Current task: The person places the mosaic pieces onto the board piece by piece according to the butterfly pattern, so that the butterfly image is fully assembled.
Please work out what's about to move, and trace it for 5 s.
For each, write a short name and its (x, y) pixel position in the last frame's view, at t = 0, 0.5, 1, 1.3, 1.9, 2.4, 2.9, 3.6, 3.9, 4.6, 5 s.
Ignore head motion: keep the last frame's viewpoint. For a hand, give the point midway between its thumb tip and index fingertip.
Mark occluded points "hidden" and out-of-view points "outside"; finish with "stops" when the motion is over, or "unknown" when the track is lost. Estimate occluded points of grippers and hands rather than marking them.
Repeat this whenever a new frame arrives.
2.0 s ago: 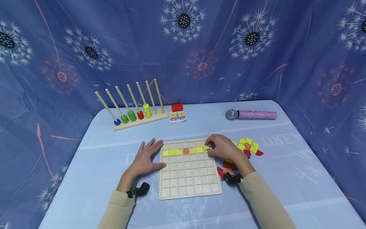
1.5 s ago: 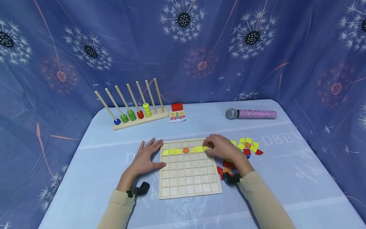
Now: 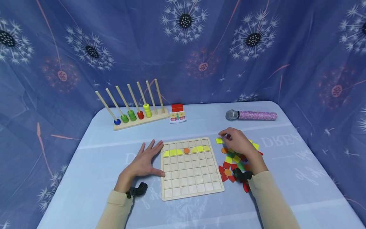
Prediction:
yellow square tile: (219, 141) (220, 142) (209, 145) (196, 148) (178, 155) (169, 159) stops
right hand: (221, 139) (222, 143) (210, 147) (197, 151) (179, 157) (170, 161) (170, 161) (184, 157) (195, 152) (223, 150) (223, 152)

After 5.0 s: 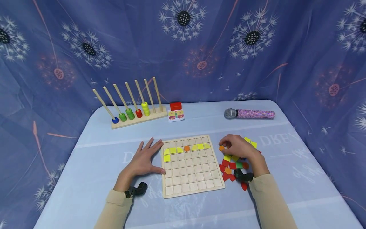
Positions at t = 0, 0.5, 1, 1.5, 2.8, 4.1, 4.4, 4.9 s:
orange round tile: (221, 148) (215, 145) (195, 148) (179, 154) (175, 157) stops
yellow square tile: (231, 143) (231, 143) (231, 143) (231, 143) (231, 143) (230, 142) (229, 142) (213, 145)
right hand: (221, 150) (215, 147) (194, 151) (178, 157) (189, 155) (232, 145) (231, 145) (214, 147)

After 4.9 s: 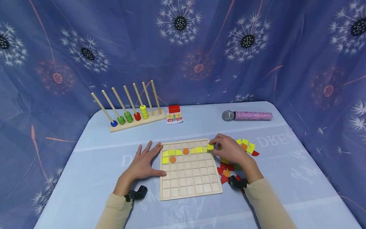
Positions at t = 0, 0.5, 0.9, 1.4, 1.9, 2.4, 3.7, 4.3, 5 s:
yellow square tile: (210, 147) (191, 150) (182, 155) (180, 158) stops
green square tile: (226, 154) (226, 154) (226, 154) (226, 154) (226, 154) hidden (230, 154) (210, 154) (189, 156)
right hand: (211, 149) (192, 152) (183, 156) (180, 160) (181, 158) (203, 153) (229, 157) (208, 157) (188, 158)

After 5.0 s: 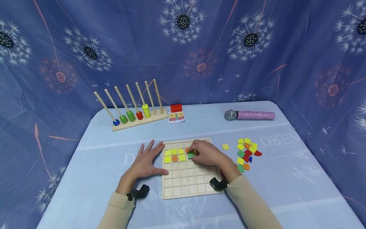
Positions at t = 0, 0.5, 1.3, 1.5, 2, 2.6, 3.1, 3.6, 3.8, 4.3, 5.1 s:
yellow square tile: (225, 147) (225, 147) (225, 147) (226, 147) (223, 147) (205, 150) (197, 155) stops
right hand: (190, 157) (188, 159) (219, 149) (224, 149) (223, 150) (206, 152) (198, 157) (196, 158) (197, 157) (215, 151) (240, 145)

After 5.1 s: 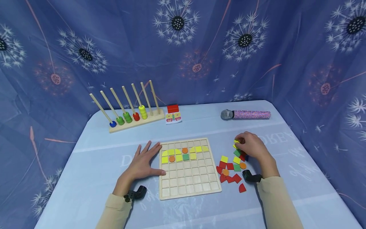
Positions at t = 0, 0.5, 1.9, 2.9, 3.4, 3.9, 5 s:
orange round tile: (242, 142) (242, 141) (235, 143) (200, 154) stops
right hand: (236, 144) (237, 141) (234, 145) (198, 157) (199, 156) (225, 144) (231, 149)

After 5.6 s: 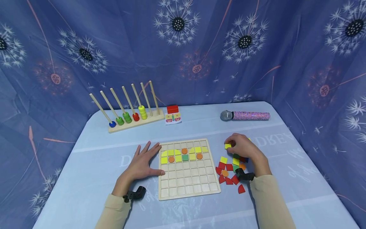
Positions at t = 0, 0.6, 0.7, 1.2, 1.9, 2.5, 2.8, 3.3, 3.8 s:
yellow square tile: (228, 146) (208, 154) (206, 155) (206, 155) (205, 152) stops
yellow quarter-circle tile: (234, 141) (234, 141) (234, 141) (234, 141) (234, 141) (232, 140) (231, 140) (234, 140) (226, 144)
right hand: (227, 149) (206, 158) (205, 159) (204, 159) (205, 156) (220, 145) (230, 141) (235, 143) (224, 147)

